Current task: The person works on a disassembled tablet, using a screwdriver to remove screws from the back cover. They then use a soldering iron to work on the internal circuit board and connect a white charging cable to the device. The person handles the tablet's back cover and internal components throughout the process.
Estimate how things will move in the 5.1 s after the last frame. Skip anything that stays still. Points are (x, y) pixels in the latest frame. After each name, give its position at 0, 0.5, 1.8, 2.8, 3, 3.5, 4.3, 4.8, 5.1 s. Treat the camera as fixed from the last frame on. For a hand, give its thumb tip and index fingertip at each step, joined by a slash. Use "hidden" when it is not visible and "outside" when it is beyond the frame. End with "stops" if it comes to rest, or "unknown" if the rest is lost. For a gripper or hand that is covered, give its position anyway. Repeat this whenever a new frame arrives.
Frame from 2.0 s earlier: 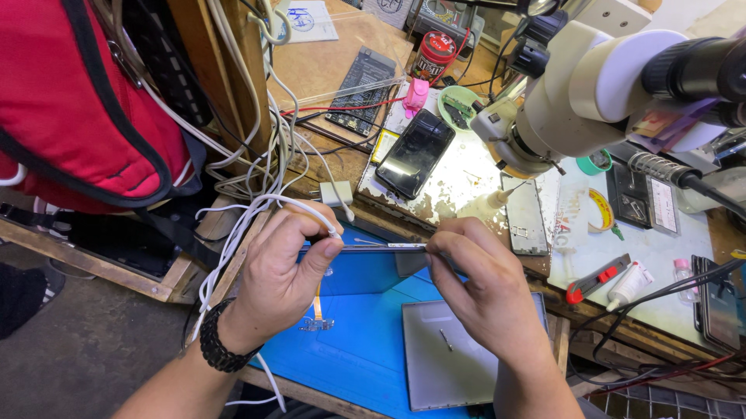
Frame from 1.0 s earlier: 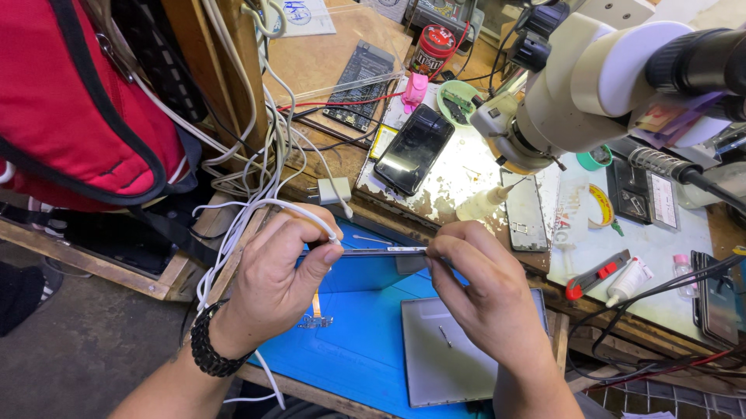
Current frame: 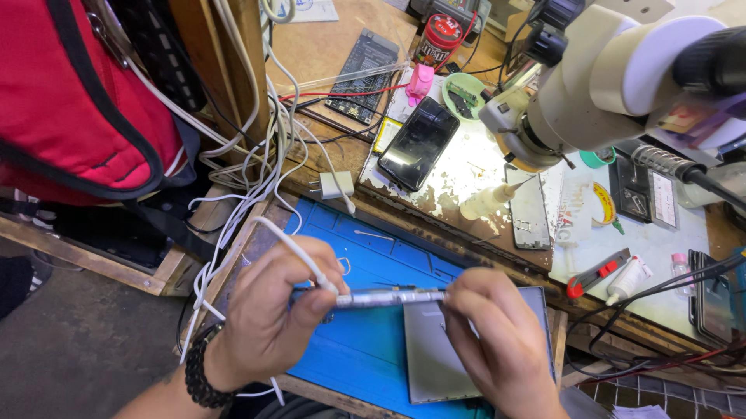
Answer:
opened tablet with exposed battery: (379, 298) (355, 347) (331, 331) (335, 328) (336, 327) (336, 326) (336, 323) (336, 331) (333, 335)
white charging cable: (216, 258) (192, 305) (158, 345) (164, 340) (164, 340) (165, 337) (181, 318) (203, 277) (203, 277)
left hand: (334, 296)/(330, 284) outside/(298, 403) (279, 384)/(269, 380) (282, 384)/(273, 378) (282, 384)/(273, 378) (259, 373)/(255, 366) (244, 402)/(242, 393) outside (292, 337)/(282, 305)
right hand: (446, 312)/(455, 300) (429, 409)/(438, 397) outside/(355, 411) stops

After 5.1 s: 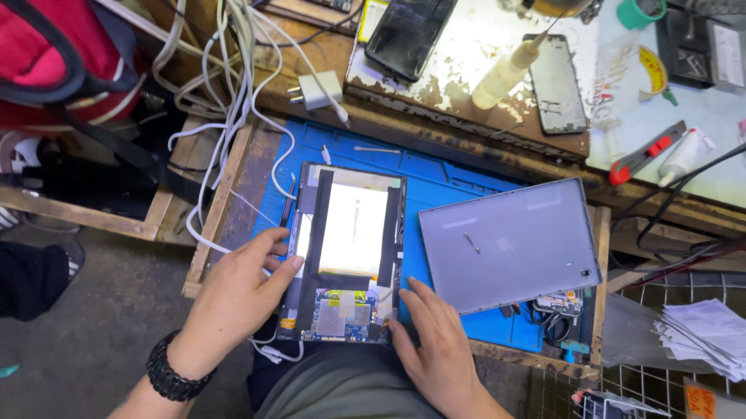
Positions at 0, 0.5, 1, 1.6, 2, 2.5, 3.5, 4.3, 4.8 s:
opened tablet with exposed battery: (345, 254) (347, 261) (314, 281) (316, 284) (331, 287) (337, 282) (351, 283) (344, 287) (351, 279)
gray tablet back cover: (511, 246) (511, 246) (500, 249) (513, 258) (610, 233) (658, 108) (555, 70) (551, 84) (551, 84)
left hand: (300, 258)/(286, 230) (318, 256)/(315, 234) (281, 291)/(272, 268) (294, 316)/(286, 287) (313, 320)/(303, 288) (321, 323)/(312, 290) (329, 332)/(331, 341) (326, 339)/(322, 351) (355, 361)/(362, 317)
right hand: (395, 325)/(407, 290) (391, 327)/(402, 290) (567, 257)/(593, 239) (604, 268)/(600, 257) (700, 288)/(696, 278) (723, 187)/(717, 178) (616, 105)/(609, 100) (603, 129)/(631, 120) (620, 204)/(631, 187)

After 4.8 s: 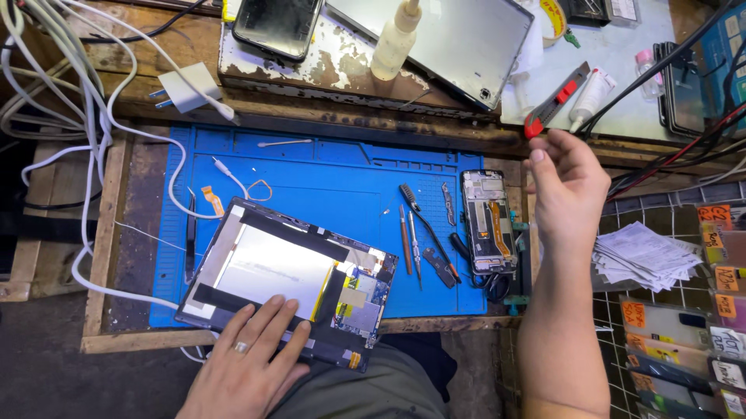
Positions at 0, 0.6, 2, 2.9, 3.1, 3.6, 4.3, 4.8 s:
opened tablet with exposed battery: (291, 283) (297, 276) (293, 273) (306, 294) (301, 284) stops
black tweezers: (190, 239) (190, 239) (190, 239) (140, 270) (172, 269) (324, 289) (337, 294) (339, 300)
black-handled soldering iron: hidden hidden hidden hidden hidden hidden (518, 157) (447, 295)
left hand: (305, 373)/(302, 327) (310, 352)/(295, 320) (188, 247)/(166, 219) (145, 280)/(154, 258) (164, 289)/(168, 264) (295, 320)/(314, 286) (320, 318)/(332, 294) (319, 323)/(331, 300)
right hand: (539, 152)/(548, 131) (452, 252)/(457, 229) (372, 344)/(378, 312) (381, 354)/(386, 332) (450, 286)/(457, 258) unknown

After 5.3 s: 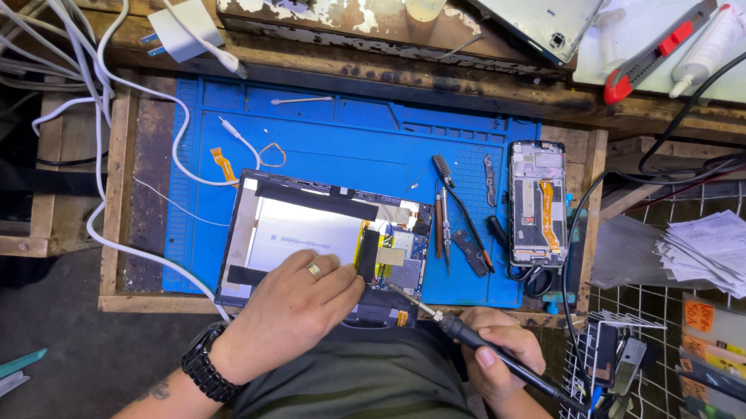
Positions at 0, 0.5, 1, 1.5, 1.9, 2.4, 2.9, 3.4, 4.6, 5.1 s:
black-handled soldering iron: (472, 338) (466, 338) (463, 337) (459, 340) (456, 341) (453, 342) (451, 344) (449, 345) (435, 347) (431, 349)
right hand: (484, 350)/(490, 334) (474, 350)/(479, 330) (471, 347)/(476, 330) (464, 348)/(471, 330) (461, 350)/(466, 332) (459, 353)/(465, 336) (457, 354)/(462, 337) (456, 358)/(461, 339) (441, 366)/(446, 354) (437, 367)/(441, 360)

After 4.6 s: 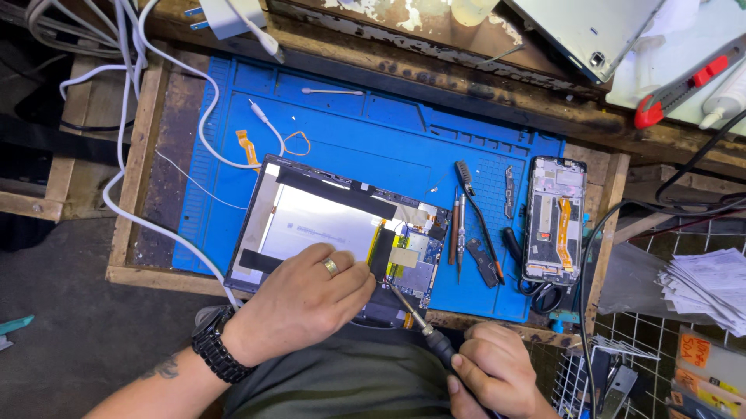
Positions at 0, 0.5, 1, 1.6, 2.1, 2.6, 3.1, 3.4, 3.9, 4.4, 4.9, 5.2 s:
right hand: (450, 371)/(457, 359) (444, 371)/(451, 365) (445, 373)/(452, 365) (448, 372)/(453, 356) (451, 369)/(457, 354) (452, 371)/(459, 350) (455, 371)/(464, 348) (461, 372)/(471, 347) stops

